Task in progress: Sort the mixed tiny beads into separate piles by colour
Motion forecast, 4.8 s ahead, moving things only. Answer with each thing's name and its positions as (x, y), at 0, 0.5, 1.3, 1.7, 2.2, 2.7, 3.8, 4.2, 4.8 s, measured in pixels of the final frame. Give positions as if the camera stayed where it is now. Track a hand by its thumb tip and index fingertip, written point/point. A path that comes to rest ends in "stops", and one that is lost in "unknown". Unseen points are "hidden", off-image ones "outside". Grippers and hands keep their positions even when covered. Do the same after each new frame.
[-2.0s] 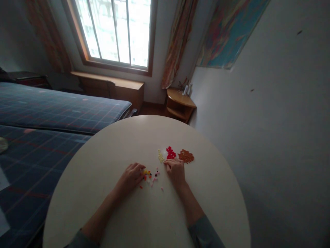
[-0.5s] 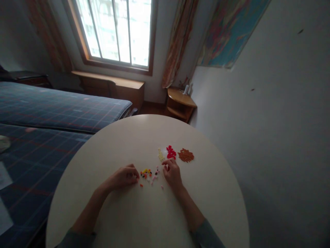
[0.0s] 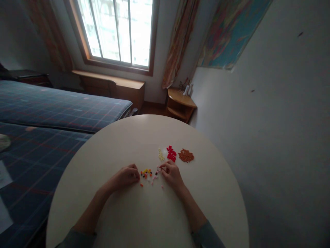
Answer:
pink bead: (139, 180) (138, 167) (149, 152) stops
pink bead: (158, 168) (158, 168) (160, 166) (159, 166) (159, 166) (158, 165) (163, 164) (156, 158) (150, 152)
left hand: (138, 178)/(139, 181) (137, 165)/(135, 166) (148, 153)/(149, 154) (147, 153)/(148, 152) (148, 153)/(151, 154) (145, 152)/(146, 152) (128, 153)/(126, 153) stops
right hand: (163, 170)/(159, 168) (162, 169)/(158, 168) (163, 168)/(159, 167) (163, 169)/(159, 168) (163, 168)/(158, 167) (161, 168)/(156, 166) (165, 164)/(163, 165) (158, 157)/(157, 159) (152, 153)/(150, 155)

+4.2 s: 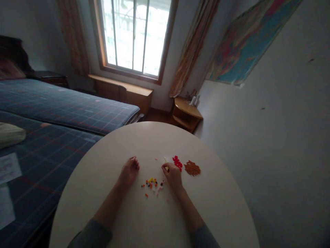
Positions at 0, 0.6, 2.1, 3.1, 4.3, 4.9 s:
pink bead: (162, 167) (156, 160) (156, 160) (156, 160) hidden hidden
pink bead: hidden hidden (163, 181) (164, 181) (156, 160) (155, 161)
right hand: (164, 166)/(162, 168) (157, 162)/(156, 163) (169, 174)/(166, 174) (166, 182)/(165, 184) (158, 162)/(157, 162) (158, 165)/(154, 164)

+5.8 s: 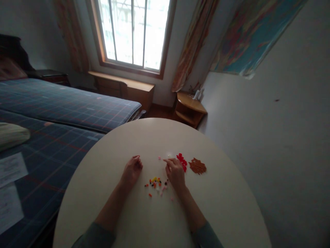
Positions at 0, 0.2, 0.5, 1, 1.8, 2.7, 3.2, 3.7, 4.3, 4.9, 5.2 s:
pink bead: hidden hidden (165, 180) (165, 180) (165, 174) (161, 160) (160, 160) (159, 160) (160, 160) hidden hidden
left hand: (140, 157)/(138, 158) (144, 160)/(143, 160) (155, 177)/(155, 178) (156, 179)/(159, 178) stops
right hand: (168, 165)/(162, 160) (168, 173)/(164, 171) (167, 179)/(164, 178) (166, 182)/(164, 180) (165, 173)/(166, 174) (162, 161)/(161, 162) (163, 161)/(161, 161) (161, 163)/(158, 163) (163, 164)/(159, 161) (165, 188)/(163, 185) (164, 188)/(163, 186)

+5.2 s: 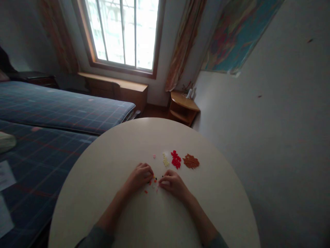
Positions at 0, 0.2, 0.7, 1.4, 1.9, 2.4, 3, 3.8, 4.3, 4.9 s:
pink bead: (159, 183) (159, 183) (164, 170) (156, 158) (156, 159) (155, 157) (155, 158) hidden hidden hidden
pink bead: hidden hidden hidden hidden hidden hidden hidden (150, 177) (151, 174) (155, 171)
right hand: (160, 184)/(159, 183) (160, 185)/(159, 183) (164, 171)/(163, 169) (157, 157)/(157, 159) (159, 161)/(156, 160) (159, 161)/(154, 158) (164, 166)/(159, 165) (170, 173)/(166, 174) (165, 173)/(159, 172) (156, 173)/(155, 173)

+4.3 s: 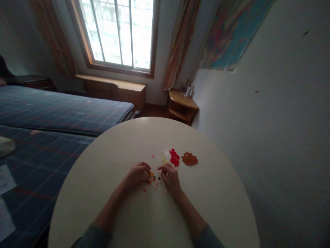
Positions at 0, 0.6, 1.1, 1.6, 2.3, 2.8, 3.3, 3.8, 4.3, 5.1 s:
pink bead: (150, 173) (154, 170) (157, 159) (155, 157) (154, 158) (153, 157) (153, 158) hidden hidden hidden
pink bead: hidden hidden hidden hidden hidden hidden hidden (153, 180) (152, 179) (152, 173)
left hand: (150, 175)/(151, 176) (153, 170)/(152, 172) (145, 161)/(146, 161) (145, 160)/(145, 162) (145, 161)/(145, 162) (145, 161)/(145, 162) (151, 177)/(151, 178) (151, 178)/(152, 178) (151, 177)/(153, 178) (151, 173)/(152, 173)
right hand: (164, 171)/(158, 171) (154, 171)/(153, 172) (159, 160)/(157, 161) (158, 159)/(154, 159) (155, 162)/(152, 161) (158, 161)/(153, 158) (165, 168)/(159, 166) (164, 169)/(158, 168) stops

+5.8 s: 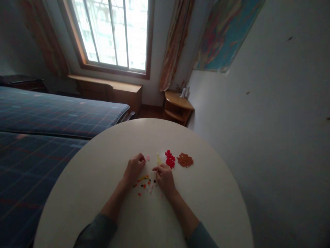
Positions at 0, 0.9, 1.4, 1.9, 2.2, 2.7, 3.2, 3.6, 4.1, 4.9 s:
pink bead: hidden hidden hidden (151, 186) (151, 186) (152, 183) (155, 176) (155, 163) (152, 161) (151, 160)
left hand: (144, 160)/(145, 162) (145, 162)/(146, 164) (142, 161)/(142, 163) (139, 168)/(138, 171) (139, 168)/(138, 170) stops
right hand: (159, 172)/(152, 171) (159, 173)/(151, 172) (157, 175)/(151, 175) (152, 188)/(150, 184) (152, 187)/(151, 185) (153, 185)/(152, 183) (154, 177)/(155, 177) (157, 163)/(155, 164) (154, 162)/(153, 163) (154, 164)/(152, 160)

